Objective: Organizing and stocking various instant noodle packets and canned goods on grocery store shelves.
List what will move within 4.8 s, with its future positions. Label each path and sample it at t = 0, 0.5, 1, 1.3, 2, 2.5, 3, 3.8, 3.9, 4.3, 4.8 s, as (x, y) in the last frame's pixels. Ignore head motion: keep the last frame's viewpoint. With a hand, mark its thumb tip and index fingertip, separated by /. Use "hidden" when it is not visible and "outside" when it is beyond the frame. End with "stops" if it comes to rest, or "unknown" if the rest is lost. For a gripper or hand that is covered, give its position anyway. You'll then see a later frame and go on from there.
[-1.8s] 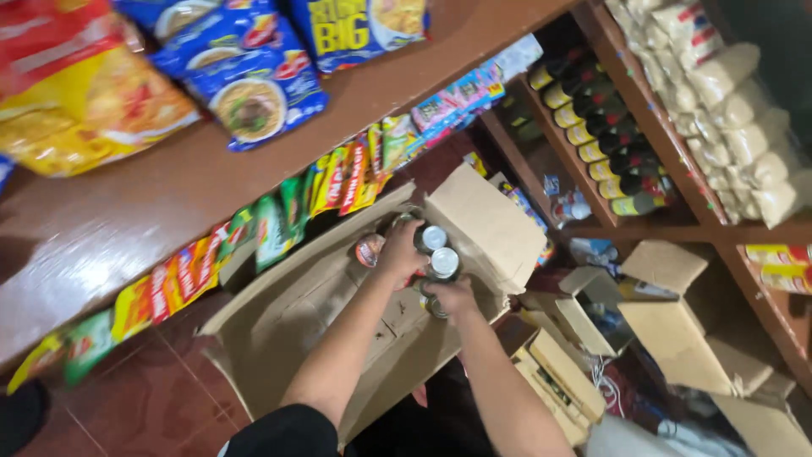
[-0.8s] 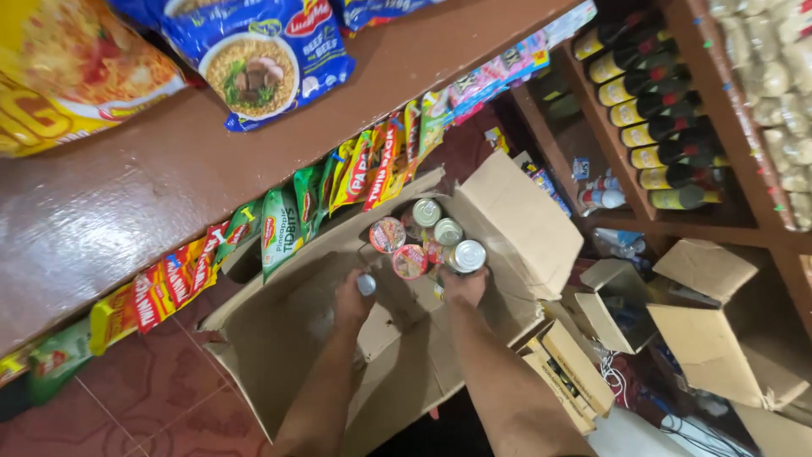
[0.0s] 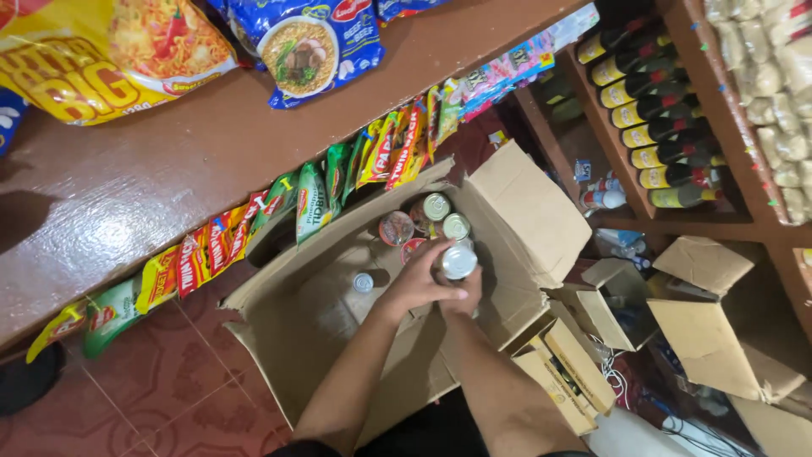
yellow and red labeled can: (457, 263) (366, 274) (345, 278) (341, 281) (370, 289) (415, 271) (465, 327) (482, 326) (486, 323) (529, 347) (661, 452)
yellow and red labeled can: hidden hidden hidden hidden (437, 266) (462, 310) (479, 357) (482, 347) (485, 349) (517, 372) outside
wide silver-topped can: hidden (401, 281) (387, 282) (373, 304) stops
left hand: (457, 291)/(445, 239) (386, 290)/(372, 271) (355, 290)/(343, 267) (354, 295)/(341, 272) (380, 300)/(370, 274) (420, 281)/(408, 245) (477, 347)/(463, 279) (492, 359)/(470, 280) (496, 357)/(475, 278) (517, 397)/(520, 318) outside/(689, 454)
right hand: (439, 271)/(461, 259) (393, 295)/(413, 273) (374, 296)/(393, 273) (409, 284)/(424, 270) (446, 257)/(464, 260) (487, 295)/(441, 290) (501, 337)/(455, 315) (510, 321)/(470, 305) (516, 325)/(474, 306) (555, 354)/(500, 327) outside/(621, 421)

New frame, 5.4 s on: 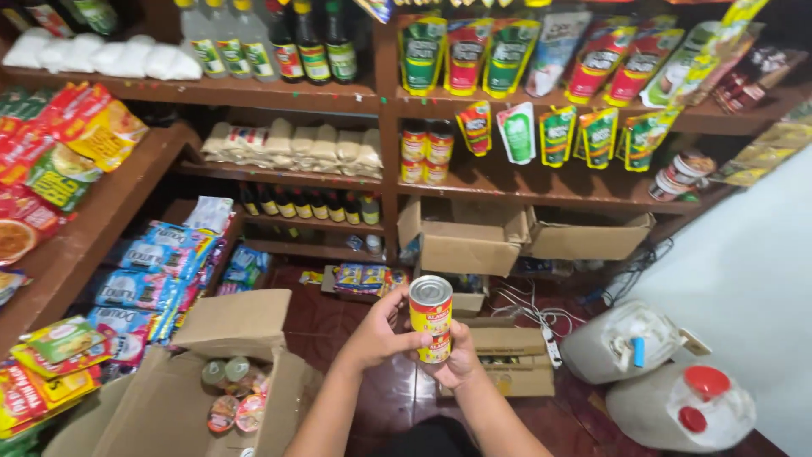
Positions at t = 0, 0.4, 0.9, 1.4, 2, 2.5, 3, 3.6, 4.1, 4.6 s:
yellow and red labeled can: (430, 307) (519, 320) (494, 243) (465, 180) (463, 151) (465, 127) (462, 116) (465, 111) (459, 120) (459, 118)
yellow and red labeled can: (434, 347) (516, 359) (495, 277) (455, 204) (460, 170) (464, 143) (461, 129) (463, 123) (456, 133) (456, 129)
left hand: (427, 340)/(426, 297) (502, 354)/(498, 311) (482, 284)/(485, 247) (450, 230)/(463, 204) (455, 196)/(457, 180) (456, 167)/(456, 153) (455, 152)/(449, 134) (457, 148)/(451, 133) (450, 176)/(443, 159) (455, 183)/(448, 160)
right hand: (456, 321)/(417, 314) (527, 334)/(487, 321) (505, 278)/(500, 248) (466, 229)/(468, 208) (467, 190)/(472, 174) (466, 163)/(471, 148) (463, 156)/(467, 147) stops

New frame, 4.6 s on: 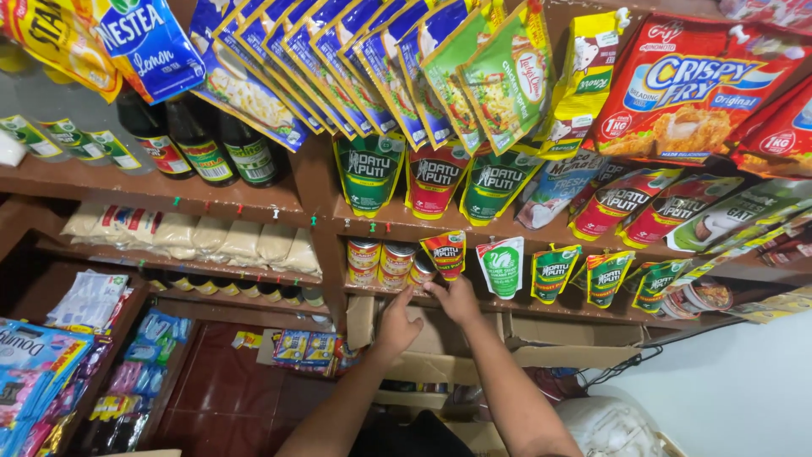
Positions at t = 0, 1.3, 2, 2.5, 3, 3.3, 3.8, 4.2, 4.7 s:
yellow and red labeled can: (422, 265) (435, 324) hidden hidden hidden hidden hidden hidden hidden
yellow and red labeled can: (417, 281) (421, 340) hidden hidden hidden hidden hidden hidden hidden
left hand: (419, 318)/(410, 284) (320, 446)/(336, 410) outside outside outside outside outside outside outside
right hand: (426, 286)/(434, 272) (356, 361)/(329, 366) outside outside outside outside outside outside outside

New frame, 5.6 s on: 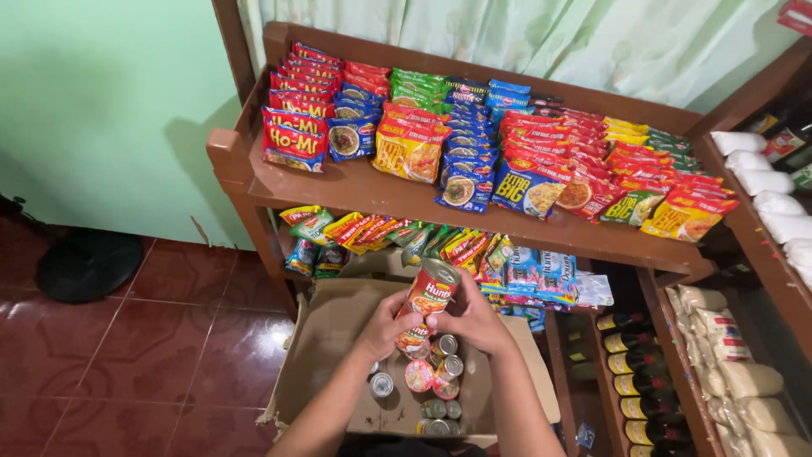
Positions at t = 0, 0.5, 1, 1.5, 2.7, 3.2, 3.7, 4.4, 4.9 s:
red Hunt's can: (414, 331) (413, 330) (394, 332) (369, 314) (285, 196) (287, 195) stops
red Hunt's can: (433, 288) (434, 288) (416, 290) (389, 271) (272, 165) (278, 169) (278, 170) (285, 165) (273, 159)
left hand: (418, 314)/(431, 297) (413, 313)/(433, 299) (399, 319)/(417, 297) (377, 306)/(366, 275) (240, 198)/(224, 172) (245, 199)/(226, 177) (245, 202)/(226, 179) (243, 205)/(227, 184) (247, 189)/(239, 123)
right hand: (430, 318)/(437, 267) (429, 328)/(439, 272) (417, 335)/(421, 273) (397, 317)/(394, 251) (245, 188)/(256, 143) (249, 195)/(264, 152) (250, 193)/(263, 149) (267, 192)/(280, 168) (266, 191)/(279, 166)

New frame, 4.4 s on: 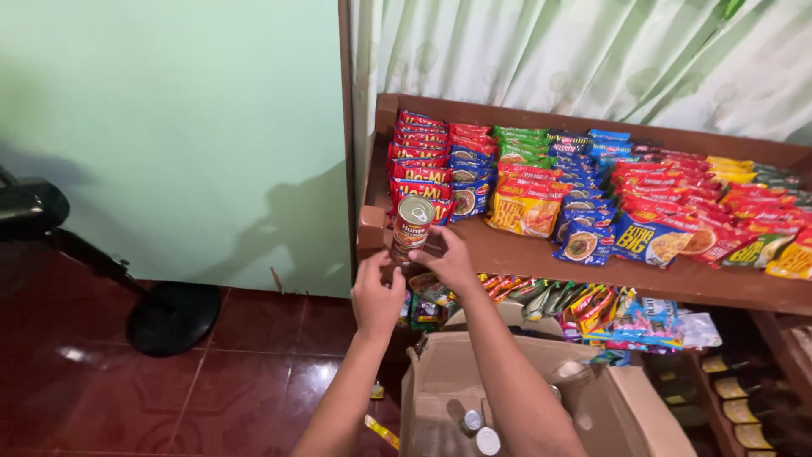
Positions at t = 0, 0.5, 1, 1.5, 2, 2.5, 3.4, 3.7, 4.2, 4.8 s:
left hand: (398, 269)/(384, 249) (411, 255)/(403, 192) (409, 248)/(411, 204) (406, 246)/(406, 211) (424, 248)/(412, 203) (425, 243)/(412, 203) (413, 240)/(409, 208) (414, 236)/(409, 210) (413, 238)/(409, 208) (404, 242)/(401, 213)

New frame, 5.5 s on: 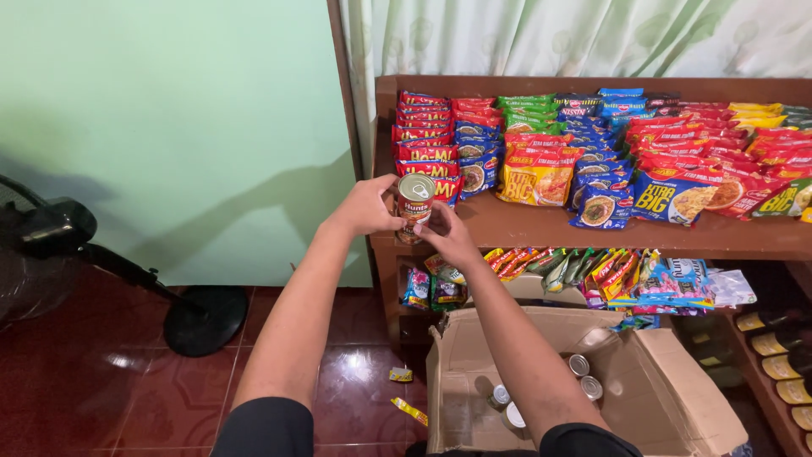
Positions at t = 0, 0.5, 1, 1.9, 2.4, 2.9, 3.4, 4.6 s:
left hand: (405, 223)/(403, 186) (403, 224)/(402, 186) (403, 224)/(400, 187) (404, 226)/(404, 178) (391, 247)/(358, 215) (529, 388)/(516, 350) (573, 404)/(558, 391) (586, 368)/(587, 351)
right hand: (416, 228)/(421, 203) (417, 228)/(421, 203) (417, 232)/(421, 206) (420, 233)/(426, 207) (563, 321)/(561, 309) (602, 408)/(601, 377) (599, 425)/(603, 418) (576, 387)/(590, 391)

